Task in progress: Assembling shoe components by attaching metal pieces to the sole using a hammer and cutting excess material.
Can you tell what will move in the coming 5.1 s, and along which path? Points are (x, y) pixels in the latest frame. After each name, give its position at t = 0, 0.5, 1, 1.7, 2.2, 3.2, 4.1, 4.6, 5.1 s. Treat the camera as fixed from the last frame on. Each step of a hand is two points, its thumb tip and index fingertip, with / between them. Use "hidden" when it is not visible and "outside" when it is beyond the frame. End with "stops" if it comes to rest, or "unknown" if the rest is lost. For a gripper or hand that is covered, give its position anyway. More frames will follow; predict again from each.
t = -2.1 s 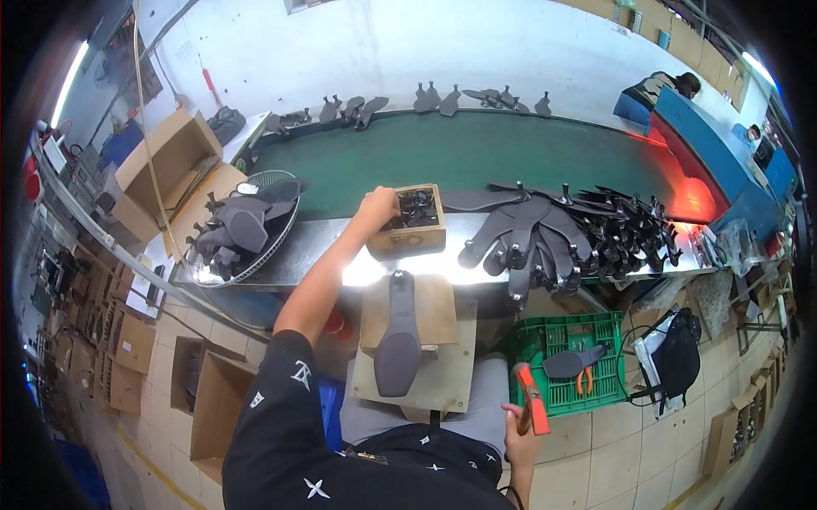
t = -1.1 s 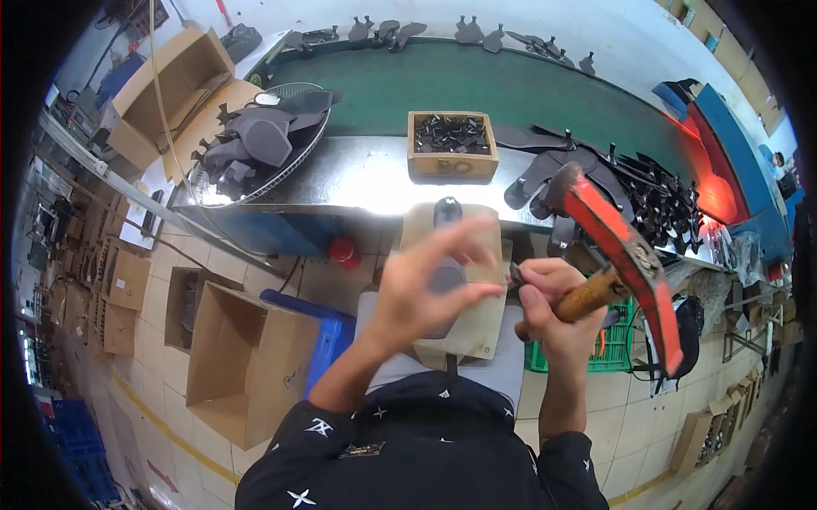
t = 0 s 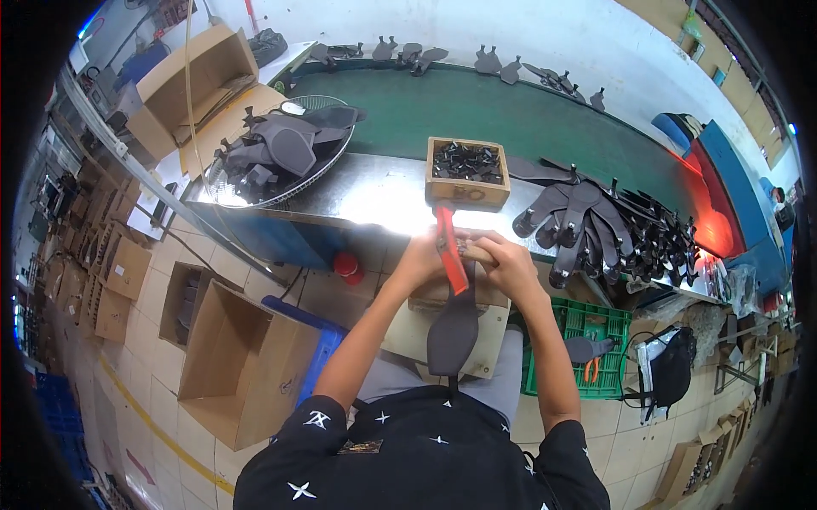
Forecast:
red-headed hammer with wooden handle: (460, 252) (513, 246) (546, 262) (517, 242) (478, 281) stops
dark gray high-heel sole: (454, 319) (455, 315) (457, 316) (456, 371) (445, 437) hidden hidden hidden (355, 275)
small black heel tip: (468, 242) (468, 245) (470, 247) (472, 297) (481, 378) hidden hidden hidden hidden
left hand: (462, 256)/(462, 237) (467, 256)/(468, 244) (470, 272)/(440, 204) (465, 314)/(472, 304) (464, 399)/(475, 411) (259, 113)/(236, 110) (536, 234)/(544, 230) (359, 308)/(359, 309) (376, 290)/(372, 288)
right hand: (480, 257)/(473, 242) (507, 282)/(510, 266) (525, 296)/(540, 262) (516, 273)/(528, 241) (482, 398)/(464, 363) (576, 374)/(563, 374) (549, 381)/(539, 387) (518, 266)/(518, 272) (539, 204)/(542, 207)

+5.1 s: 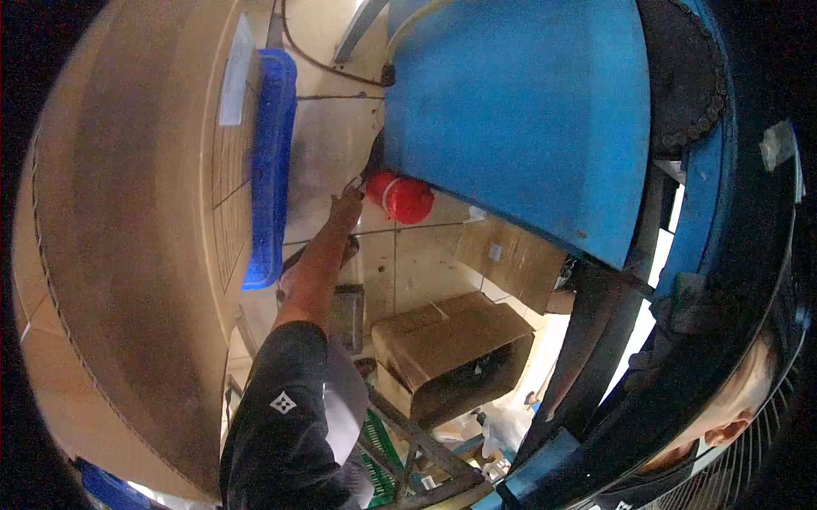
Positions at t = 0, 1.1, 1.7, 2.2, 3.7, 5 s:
right hand: (511, 465)/(506, 461) outside unknown

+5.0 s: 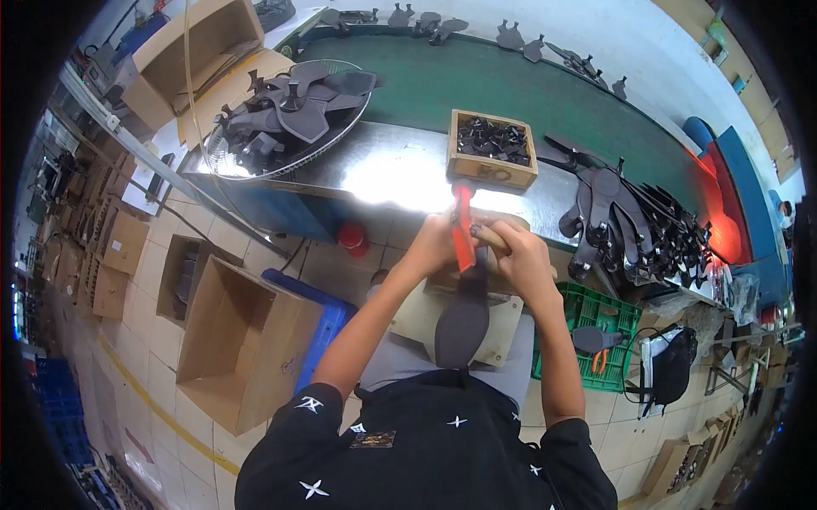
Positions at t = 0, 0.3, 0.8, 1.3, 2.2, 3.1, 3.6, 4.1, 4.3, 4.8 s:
red-headed hammer with wooden handle: (472, 232) (504, 218) (537, 241) (524, 245) (495, 273) (495, 273) (495, 273) (495, 273) (512, 295) (580, 375)
dark gray high-heel sole: (465, 310) (464, 308) (463, 306) (467, 308) (475, 469) hidden hidden hidden hidden hidden
dark gray high-heel sole: (567, 158) (567, 158) (567, 158) (567, 158) (567, 158) (567, 158) (555, 119) (673, 73) (663, 140) (496, 278)
small black heel tip: hidden (480, 232) (479, 232) (481, 232) (546, 429) hidden hidden hidden hidden hidden
left hand: (480, 246)/(480, 219) (478, 243)/(477, 225) (478, 245)/(477, 225) (480, 259)/(474, 209) (506, 454)/(512, 452) (530, 124)/(520, 111) (553, 99)/(555, 107) (657, 50)/(652, 56) (583, 101)/(599, 101) (502, 204)/(508, 195)
right hand: (496, 246)/(488, 231) (505, 241)/(503, 230) (538, 277)/(546, 245) (523, 279)/(532, 251) (534, 449)/(525, 414) (592, 369)/(580, 366) (587, 347)/(574, 343) (508, 296)/(548, 264) (527, 331)/(548, 317) (553, 377)/(541, 382)

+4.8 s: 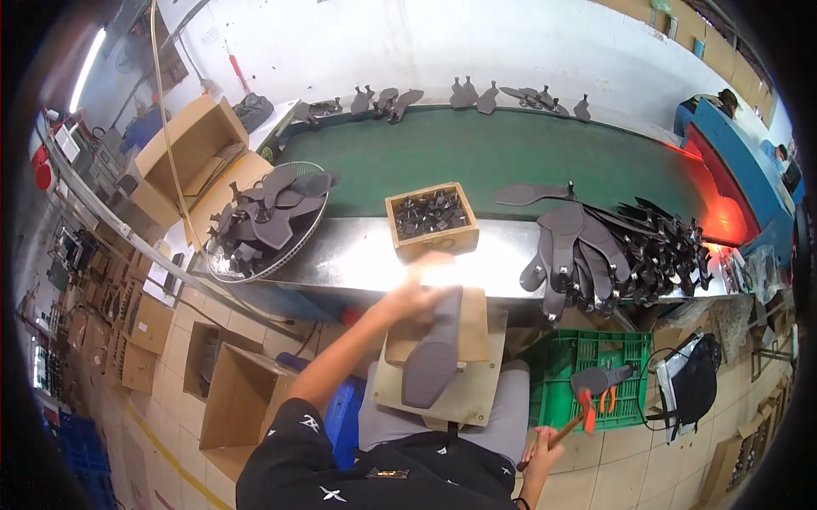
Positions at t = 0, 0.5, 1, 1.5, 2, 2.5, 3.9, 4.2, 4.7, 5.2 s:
red-headed hammer with wooden handle: (574, 421) (584, 402) (607, 335) (591, 374) (562, 356) (494, 253) (464, 284) (462, 316) (549, 338) (484, 323)
dark gray high-heel sole: (435, 351) (435, 344) (435, 344) (435, 344) (435, 344) (438, 351) (446, 372) stops
small black heel tip: hidden hidden hidden (470, 393) (473, 381) (468, 284) (449, 300) (449, 301) stops
left hand: (449, 276)/(453, 266) (410, 199)/(405, 193) (425, 224)/(434, 211) (445, 397)/(447, 381) (453, 389)/(472, 384) (455, 283)/(446, 259) (451, 314)/(450, 300) (446, 312)/(448, 297) (450, 327)/(423, 264) (444, 320)/(443, 302)
right hand: (547, 428)/(537, 434) (546, 399)/(540, 402) (532, 349)/(535, 323) (475, 400)/(491, 374) (471, 400)/(479, 380) (472, 294)/(473, 280) (460, 329)/(461, 304) (469, 358)/(477, 325) (501, 394)/(522, 348) (481, 354)/(488, 324)

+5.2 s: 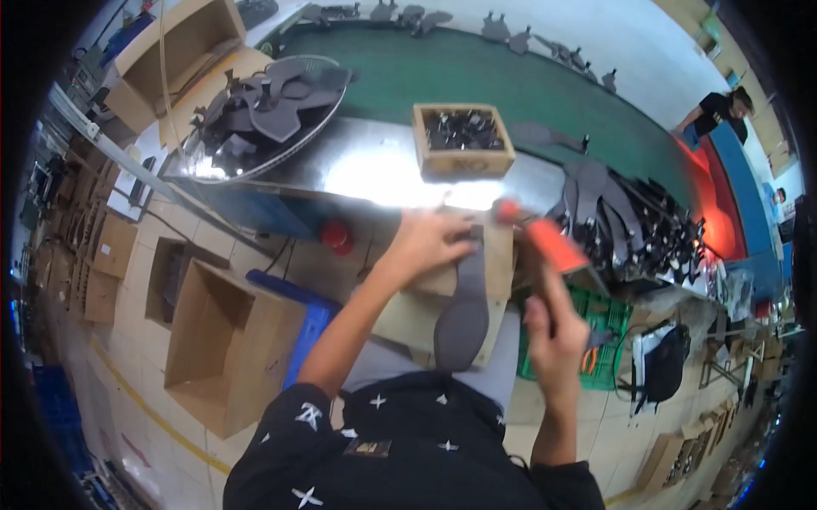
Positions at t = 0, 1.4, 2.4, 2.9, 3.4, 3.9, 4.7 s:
red-headed hammer with wooden handle: (539, 255) (478, 282) (478, 282) (478, 282) (478, 282) (478, 282) (582, 403)
dark gray high-heel sole: (465, 303) (472, 429) (285, 62) hidden hidden hidden hidden
dark gray high-heel sole: (543, 136) (543, 136) (543, 136) (543, 136) (550, 129) (587, 77) (473, 281)
small black heel tip: (476, 232) (502, 398) (210, 68) hidden hidden hidden hidden
small wooden box of heel tips: (462, 140) (462, 140) (462, 140) (468, 139) (465, 153) (465, 153) (475, 153)
left hand: (469, 245)/(467, 225) (494, 417)/(499, 427) (224, 68)/(201, 78) (458, 115)/(449, 105) (535, 116)/(531, 99) (585, 68)/(576, 64) (459, 136)/(456, 126)
right hand: (528, 289)/(541, 258) (534, 381)/(485, 403) (563, 345)/(550, 338) (539, 359)/(532, 352) (564, 334)/(572, 323) (491, 312)/(514, 269) (546, 400)/(536, 409)

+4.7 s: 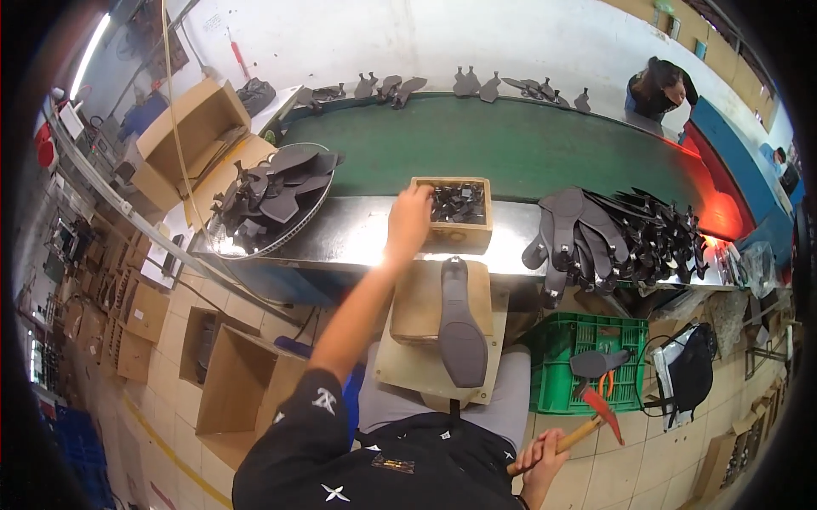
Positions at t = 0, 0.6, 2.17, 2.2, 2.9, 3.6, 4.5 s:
red-headed hammer with wooden handle: (585, 427) (629, 327) (464, 249) (463, 249) (487, 280) (487, 282) (443, 321)
dark gray high-heel sole: (460, 325) (460, 325) (468, 346) (468, 345) (467, 342) (465, 342) (423, 489)
small black heel tip: hidden hidden (462, 274) (461, 274) (462, 273) (461, 275) (462, 438)
left hand: (434, 201)/(431, 192) (468, 224)/(465, 226) (464, 287)/(462, 270) (464, 287)/(463, 269) (461, 285)/(462, 274) (459, 300)/(454, 261) (431, 459)/(447, 461)
right hand: (550, 430)/(542, 440) (582, 333)/(584, 297) (470, 276)/(469, 267) (470, 276)/(469, 268) (496, 323)/(503, 287) (494, 322)/(498, 290) (443, 452)/(437, 421)

